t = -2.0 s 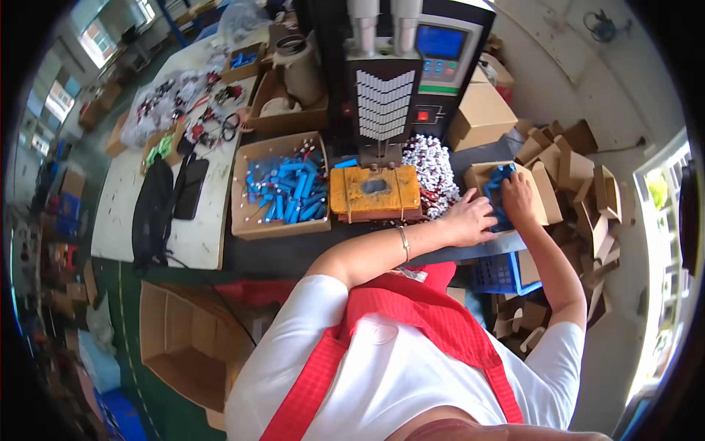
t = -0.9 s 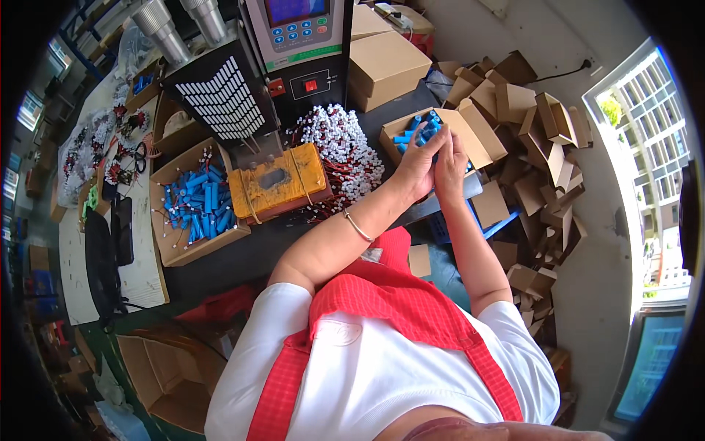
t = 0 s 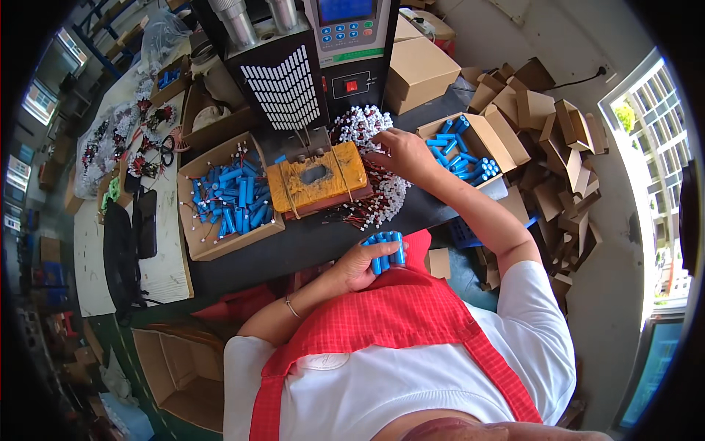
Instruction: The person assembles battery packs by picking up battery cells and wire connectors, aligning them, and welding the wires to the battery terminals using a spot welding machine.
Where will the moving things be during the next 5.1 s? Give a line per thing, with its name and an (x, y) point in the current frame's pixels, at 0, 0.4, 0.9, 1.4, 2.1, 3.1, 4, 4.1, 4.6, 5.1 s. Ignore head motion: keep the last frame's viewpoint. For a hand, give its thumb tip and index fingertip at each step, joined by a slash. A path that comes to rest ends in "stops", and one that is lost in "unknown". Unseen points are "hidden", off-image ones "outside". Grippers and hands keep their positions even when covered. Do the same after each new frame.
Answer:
bunch of blue battery cells: (386, 251) (339, 228) (333, 214) (301, 194) (303, 180) (292, 199) (302, 181) (303, 181) (250, 188) (293, 187)
red-black wire with white connector: hidden (410, 157) (360, 206) (332, 187) (326, 163) (338, 203) (326, 168) (327, 168) hidden hidden
left hand: (394, 244)/(399, 236) (350, 225)/(353, 208) (347, 212)/(346, 197) (320, 193)/(312, 181) (315, 176)/(306, 164) (300, 190)/(304, 180) (312, 179)/(304, 168) (312, 179)/(304, 166) (266, 178)/(252, 168) (306, 180)/(292, 169)
right hand: (375, 155)/(380, 146) (419, 159)/(419, 168) (371, 214)/(359, 205) (339, 186)/(339, 191) (329, 166)/(332, 176) (353, 205)/(348, 202) (331, 166)/(330, 180) (329, 166)/(329, 178) (368, 139)/(358, 140) (367, 165)/(372, 162)

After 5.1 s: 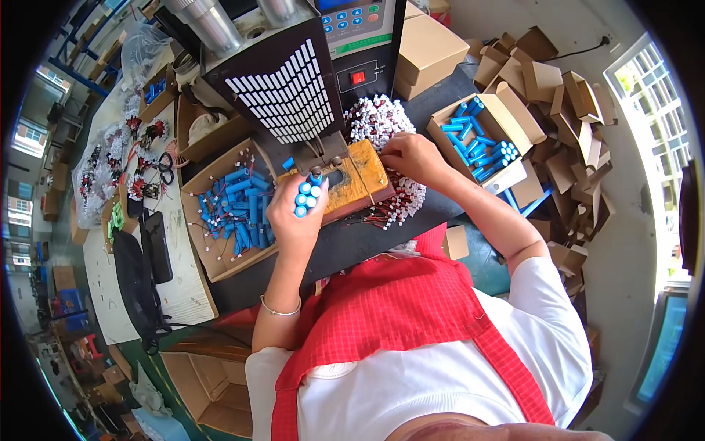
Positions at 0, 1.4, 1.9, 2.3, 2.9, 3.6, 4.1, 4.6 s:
bunch of blue battery cells: (308, 195) (332, 206) (340, 202) (328, 206) (320, 188) (314, 215) (307, 202) (317, 191)
red-black wire with white connector: hidden (412, 116) (386, 200) (362, 196) (342, 172) (360, 216) (355, 185) (339, 172)
left hand: (322, 186)/(306, 177) (355, 203)/(352, 188) (364, 203)/(357, 184) (349, 202)/(340, 186) (331, 183)/(317, 182) (321, 204)/(323, 186) (330, 199)/(318, 180) (330, 186)/(319, 175)
right hand: (382, 159)/(386, 155) (422, 127)/(416, 116) (412, 194)/(395, 188) (371, 194)/(370, 198) (345, 175)/(348, 183) (367, 224)/(355, 210) (366, 192)/(363, 189) (341, 172)/(352, 184)

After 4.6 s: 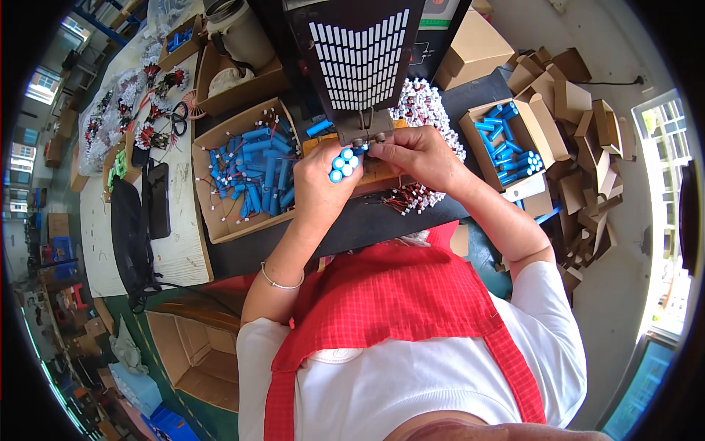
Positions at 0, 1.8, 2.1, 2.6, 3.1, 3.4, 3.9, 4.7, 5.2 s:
bunch of blue battery cells: (345, 163) (232, 184) (255, 182) (348, 159) stops
red-black wire with white connector: hidden (423, 122) (421, 131) (416, 144) (400, 137) (400, 136) (400, 134) (400, 138) (385, 149)
left hand: (359, 160)/(349, 147) (220, 164)/(223, 162) (259, 169)/(256, 160) (363, 161)/(353, 143) stops
right hand: (374, 148)/(382, 163) (432, 126)/(434, 121) (429, 132)/(432, 128) (415, 148)/(411, 147) (396, 140)/(392, 144) (394, 140)/(391, 145) (395, 136)/(393, 142) (393, 150)/(392, 128) (380, 154)/(378, 151)

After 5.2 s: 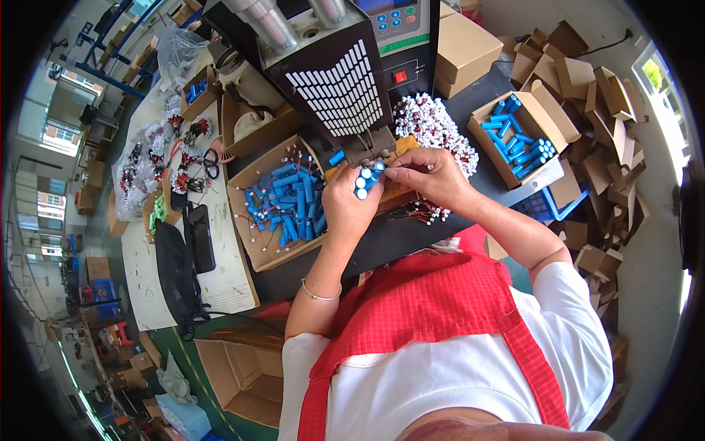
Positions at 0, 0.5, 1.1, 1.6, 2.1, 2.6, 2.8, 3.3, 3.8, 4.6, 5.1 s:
bunch of blue battery cells: (368, 180) (365, 179) (382, 183) (368, 192) (366, 189) (360, 189) (360, 186) (281, 216) (292, 218) (372, 197) (368, 181)
red-black wire with white connector: (397, 166) (396, 164) (424, 167) (414, 171) (393, 168) (383, 167) (383, 165) hidden hidden hidden hidden
red-black wire with white connector: hidden hidden hidden hidden hidden hidden hidden hidden (468, 152) (409, 192) (393, 166)
left hand: (380, 178)/(371, 166) (379, 174)/(366, 164) (395, 189)/(386, 175) (388, 198)/(383, 186) (379, 184)/(366, 174) (373, 181)/(361, 168) (372, 181)/(361, 169) (294, 205)/(284, 206) (321, 212)/(311, 195) (397, 193)/(388, 181) (381, 177)/(371, 165)
right hand: (392, 172)/(391, 169) (397, 169)/(394, 171) (429, 161)/(419, 162) (424, 174)/(413, 158) (407, 171)/(400, 165) (393, 176)/(388, 168) (394, 182)/(387, 171) (426, 146)/(429, 143) (472, 152)/(475, 151) (417, 190)/(416, 193) (401, 167)/(399, 170)

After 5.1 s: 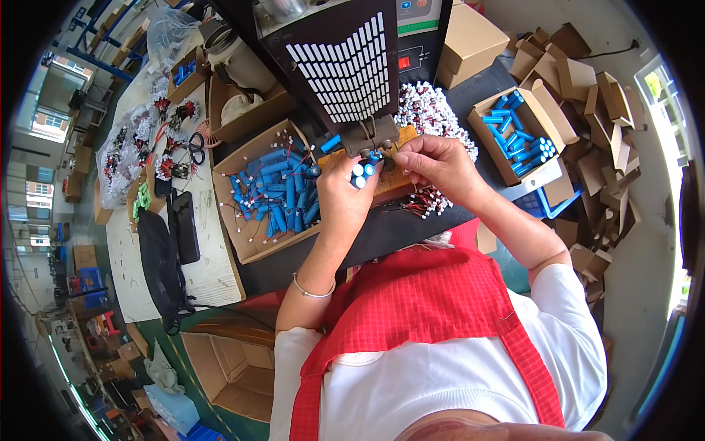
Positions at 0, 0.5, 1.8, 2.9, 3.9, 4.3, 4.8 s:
bunch of blue battery cells: (365, 170) (363, 178) (299, 178) (373, 184) (359, 174) (352, 176) (364, 170)
red-black wire with white connector: (392, 155) (402, 175) hidden hidden hidden hidden hidden
red-black wire with white connector: hidden hidden (427, 116) (410, 199) (401, 170) (410, 170) (398, 156)
left hand: (379, 166)/(368, 153) (377, 174)/(366, 163) (320, 170)/(307, 158) (401, 187)/(391, 166) (376, 173)/(369, 162) (371, 173)/(362, 163) (377, 168)/(367, 152)
right hand: (400, 157)/(398, 160) (414, 182)/(405, 171) (432, 121)/(427, 123) (423, 204)/(418, 201) (411, 177)/(408, 175) (416, 163)/(416, 155) (392, 154)/(398, 149)

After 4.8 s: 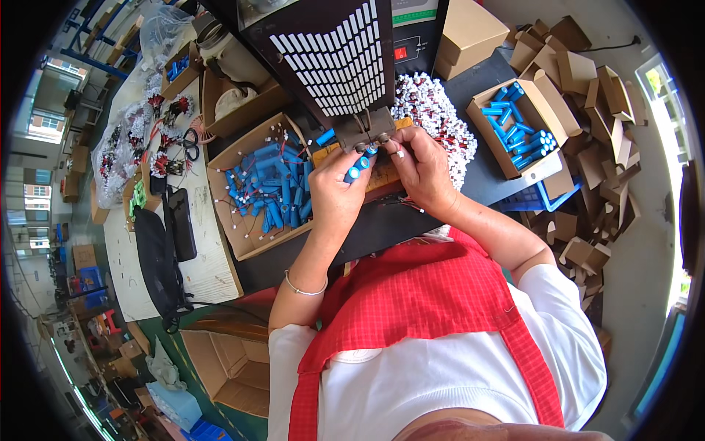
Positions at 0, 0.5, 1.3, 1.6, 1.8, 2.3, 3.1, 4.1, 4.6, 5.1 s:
bunch of blue battery cells: (360, 164) (356, 165) (245, 186) (324, 173) (357, 161) (359, 160) (359, 170) (360, 161) (277, 183) (354, 161)
red-black wire with white connector: hidden hidden (469, 130) (445, 162) (413, 157) (407, 148) (407, 160) (383, 146) hidden hidden
left hand: (373, 162)/(363, 146) (368, 162)/(361, 150) (255, 185)/(244, 167) (336, 172)/(325, 158) (370, 161)/(361, 149) (374, 159)/(366, 148) (375, 170)/(367, 154) (371, 159)/(364, 145) (286, 183)/(279, 163) (359, 169)/(349, 156)
right hand: (389, 148)/(395, 143) (385, 156)/(390, 147) (469, 134)/(473, 132) (449, 168)/(453, 162) (432, 167)/(434, 161) (429, 161)/(432, 154) (418, 161)/(418, 160) (387, 147)/(387, 148) (435, 140)/(439, 136) (447, 147)/(447, 144)

